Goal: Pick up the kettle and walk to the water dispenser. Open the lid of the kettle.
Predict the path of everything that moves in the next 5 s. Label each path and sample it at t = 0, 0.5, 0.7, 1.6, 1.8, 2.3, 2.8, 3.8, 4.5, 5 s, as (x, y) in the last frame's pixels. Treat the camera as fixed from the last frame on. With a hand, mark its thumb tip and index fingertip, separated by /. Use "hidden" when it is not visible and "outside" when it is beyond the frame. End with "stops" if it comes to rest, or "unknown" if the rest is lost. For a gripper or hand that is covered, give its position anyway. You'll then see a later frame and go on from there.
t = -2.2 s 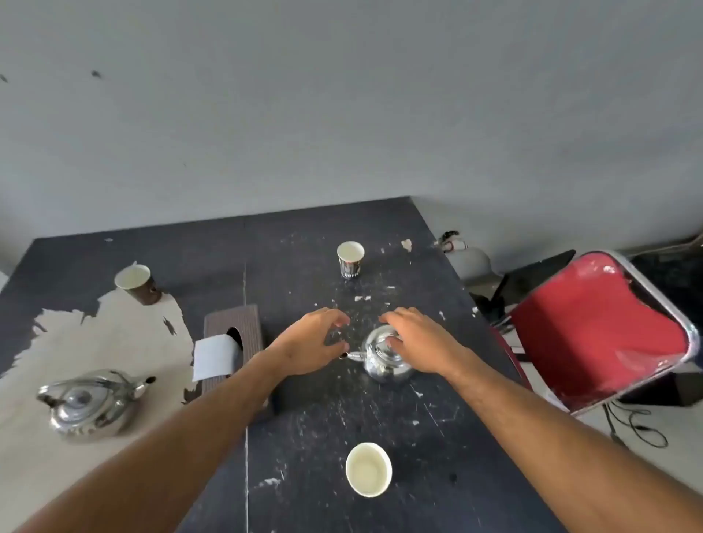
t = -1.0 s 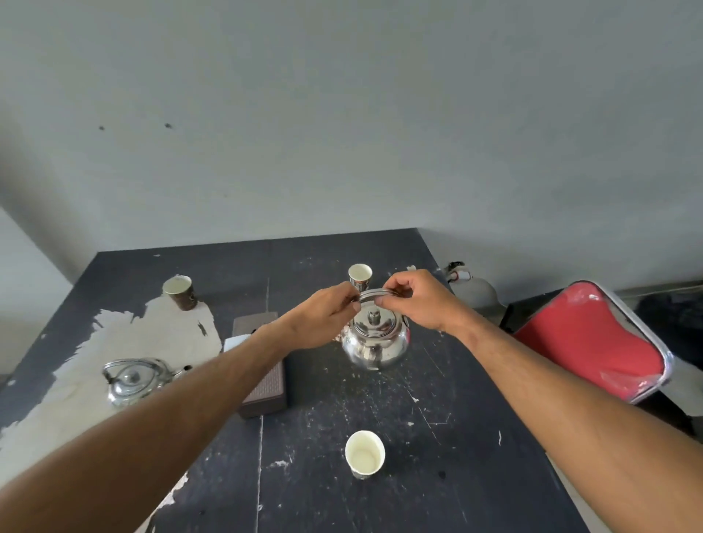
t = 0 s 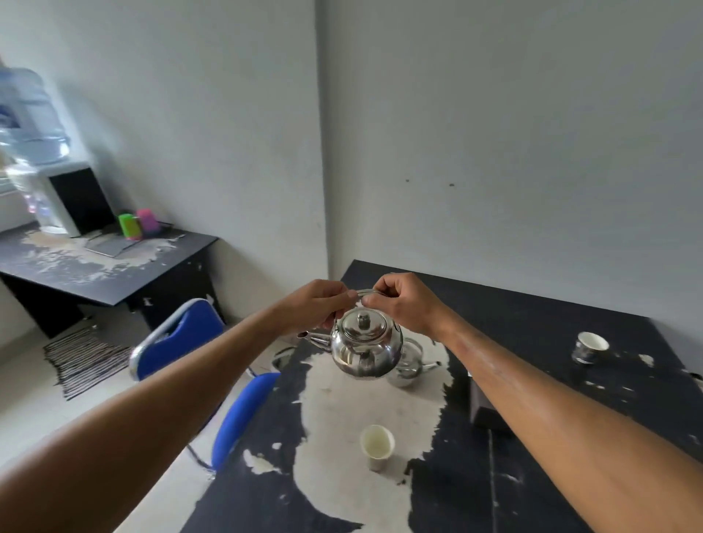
stainless steel kettle: (366, 343) (134, 336) (77, 331) outside outside outside outside (6, 219) (18, 224) (29, 231)
round steel kettle lid: (364, 324) (136, 317) (77, 313) outside outside outside outside (11, 218) (24, 224) (32, 232)
left hand: (355, 295)/(346, 315) (135, 289)/(127, 308) (77, 286)/(71, 305) outside outside outside outside (15, 214)/(12, 220) (21, 222)/(25, 226) (20, 236)/(40, 228)
right hand: (363, 300)/(375, 307) (135, 289)/(154, 300) (76, 285)/(90, 295) outside outside outside outside (16, 213)/(15, 215) (25, 222)/(31, 224) (22, 237)/(44, 228)

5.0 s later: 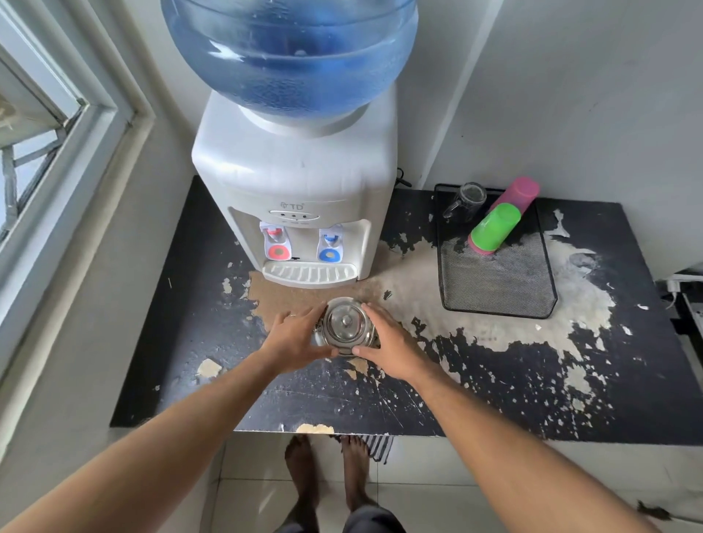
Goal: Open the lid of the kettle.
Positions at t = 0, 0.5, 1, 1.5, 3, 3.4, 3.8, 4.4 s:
left hand: (341, 348)/(324, 296) (346, 344)/(334, 295) (351, 341)/(335, 292) (352, 343)/(341, 293) (352, 340)/(331, 292) (351, 339)/(329, 292) (353, 338)/(331, 292) (337, 346)/(287, 303)
right hand: (354, 352)/(361, 303) (338, 324)/(352, 309) (336, 319)/(350, 315) (335, 309)/(354, 323) (333, 306)/(346, 304) (337, 308)/(347, 306) (337, 307)/(344, 306) (333, 332)/(359, 303)

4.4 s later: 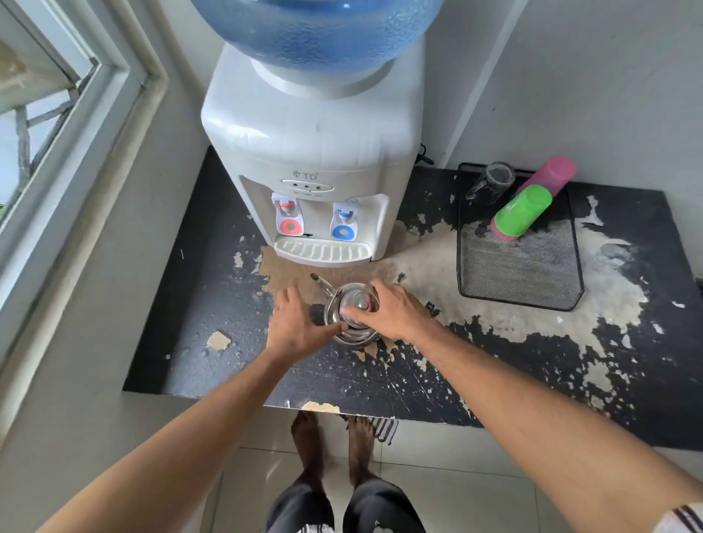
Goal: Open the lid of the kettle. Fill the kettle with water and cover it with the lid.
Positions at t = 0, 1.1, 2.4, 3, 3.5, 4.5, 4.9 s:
round steel kettle lid: (356, 306) (344, 306) (341, 302) (340, 305) (343, 301) (354, 293) (398, 276)
left hand: (347, 327)/(298, 279) (358, 351)/(335, 291) (363, 333)/(337, 289) (362, 332)/(338, 289) (362, 332)/(341, 288) (361, 337)/(341, 287) (352, 313)/(340, 286)
right hand: (343, 311)/(372, 284) (335, 316)/(341, 276) (327, 311)/(338, 275) (335, 289)/(333, 274) (329, 301)/(351, 280) (350, 273)/(360, 286) (398, 266)/(406, 272)

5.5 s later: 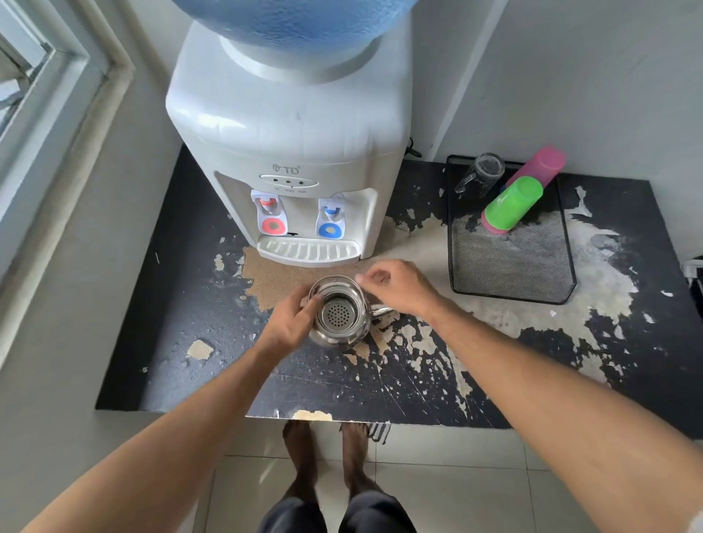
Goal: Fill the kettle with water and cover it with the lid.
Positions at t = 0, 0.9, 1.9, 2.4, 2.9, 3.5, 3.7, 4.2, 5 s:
stainless steel kettle: (338, 313) (331, 276) (330, 263) (331, 261) (331, 261) (333, 256) stops
left hand: (323, 294)/(328, 286) (316, 270)/(318, 267) (313, 254)/(310, 251) (313, 253)/(307, 250) (312, 245)/(310, 251) (311, 236)/(307, 243) (309, 234)/(306, 240) stops
right hand: (356, 280)/(366, 280) (345, 248)/(354, 261) (344, 224)/(343, 243) (354, 222)/(354, 246) (353, 222)/(351, 240) (351, 222)/(350, 241) (351, 223)/(350, 243) (350, 222)/(356, 243) (352, 224)/(361, 243)

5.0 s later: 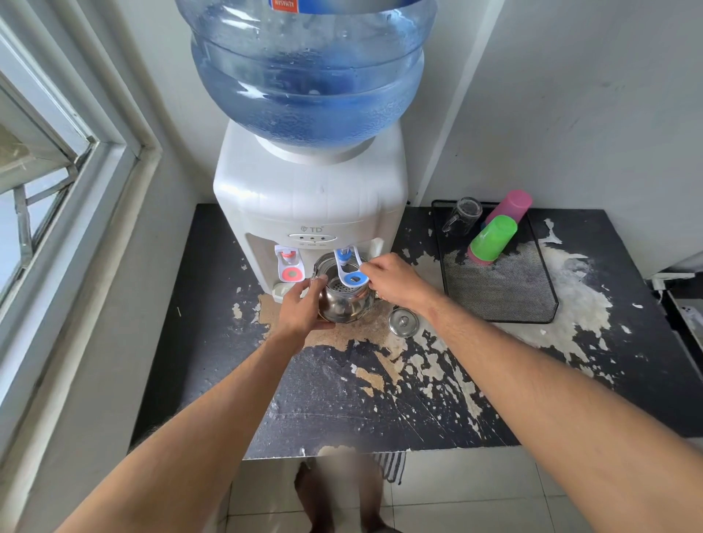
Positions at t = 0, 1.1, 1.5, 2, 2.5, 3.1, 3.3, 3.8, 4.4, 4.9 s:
stainless steel kettle: (344, 293) (345, 294) (345, 294) (342, 300) (344, 316) (349, 339) (348, 342) stops
round steel kettle lid: (404, 322) (404, 322) (404, 322) hidden hidden hidden hidden (400, 321) (352, 321) (346, 337)
left hand: (323, 276)/(321, 284) (324, 275)/(321, 284) (324, 275)/(321, 284) (327, 286)/(318, 288) (327, 306)/(319, 306) (332, 330)/(331, 330) (331, 334)/(332, 337) (330, 335)/(336, 337) (327, 317)/(330, 324) (338, 343)/(326, 333)
right hand: (363, 268)/(373, 284) (362, 267)/(371, 283) (360, 268)/(372, 285) (357, 283)/(357, 286) (364, 288)/(369, 288) (367, 314)/(365, 320) (368, 308)/(367, 314) (405, 320)/(404, 321) (361, 317)/(358, 317) (346, 344)/(348, 341)

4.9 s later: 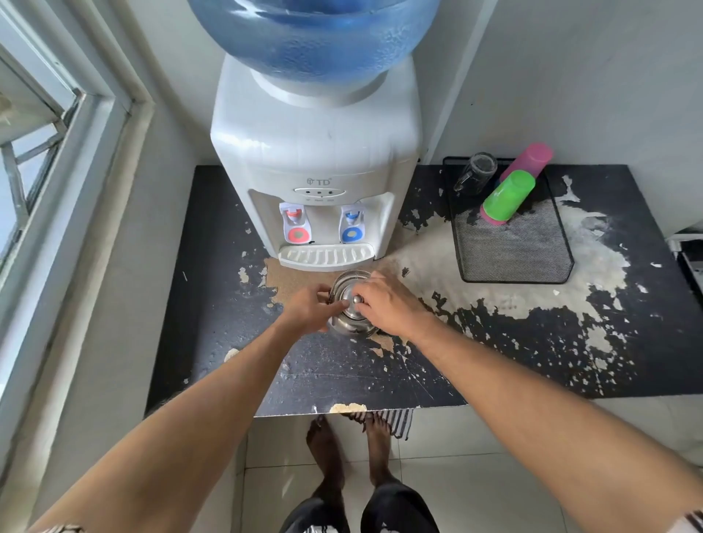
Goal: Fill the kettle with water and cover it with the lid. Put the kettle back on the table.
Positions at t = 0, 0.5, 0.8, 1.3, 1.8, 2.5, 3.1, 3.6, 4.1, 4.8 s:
stainless steel kettle: (354, 307) (356, 305) (357, 305) (358, 305) (358, 304) (356, 309) (353, 312) (406, 294) (661, 306) outside
round steel kettle lid: (355, 299) (357, 301) (357, 300) (357, 300) (357, 299) (357, 299) (355, 303) (403, 278) (635, 281) outside
left hand: (347, 305)/(335, 295) (347, 300)/(333, 294) (347, 303)/(339, 297) (348, 302)/(342, 293) (356, 315)/(347, 296) (337, 297)/(340, 284) (348, 293)/(345, 303) (398, 257)/(396, 275) (686, 244)/(647, 266) outside
right hand: (356, 305)/(357, 302) (370, 280)/(377, 260) (369, 297)/(378, 283) (368, 295)/(374, 285) (369, 313)/(374, 288) (375, 286)/(366, 274) (358, 299)/(364, 301) (411, 249)/(416, 266) (699, 241)/(694, 273) outside

